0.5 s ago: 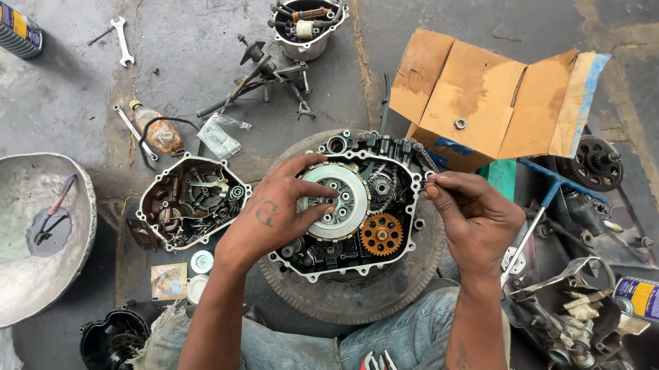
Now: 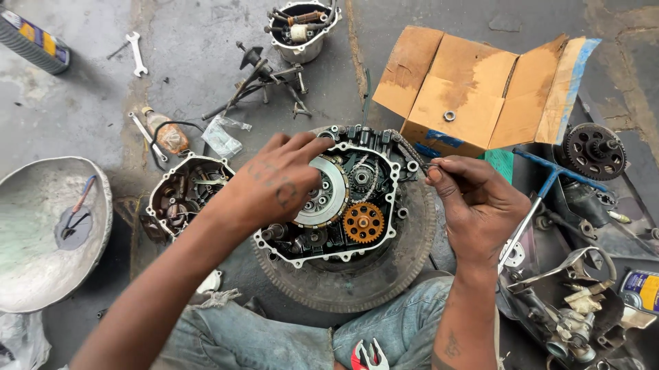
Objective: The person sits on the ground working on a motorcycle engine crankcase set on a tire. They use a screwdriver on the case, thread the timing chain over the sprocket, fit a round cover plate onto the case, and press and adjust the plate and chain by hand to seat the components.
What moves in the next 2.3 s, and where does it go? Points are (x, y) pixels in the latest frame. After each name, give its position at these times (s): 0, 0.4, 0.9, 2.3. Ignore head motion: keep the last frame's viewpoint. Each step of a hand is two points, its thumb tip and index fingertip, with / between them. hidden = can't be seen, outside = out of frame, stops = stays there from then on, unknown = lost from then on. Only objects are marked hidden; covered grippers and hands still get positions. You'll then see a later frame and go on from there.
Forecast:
open engine crankcase with clutch and orange gear: (334, 200) (333, 206) (333, 207) (319, 203)
small metal washer: (429, 168) (441, 175) (423, 170) (463, 186)
left hand: (302, 189)/(301, 193) (301, 200)/(304, 191) (308, 199)/(291, 199) (307, 171)/(325, 154)
right hand: (434, 173)/(445, 161) (444, 181)/(457, 172) (425, 178)/(434, 168) (467, 193)/(480, 186)

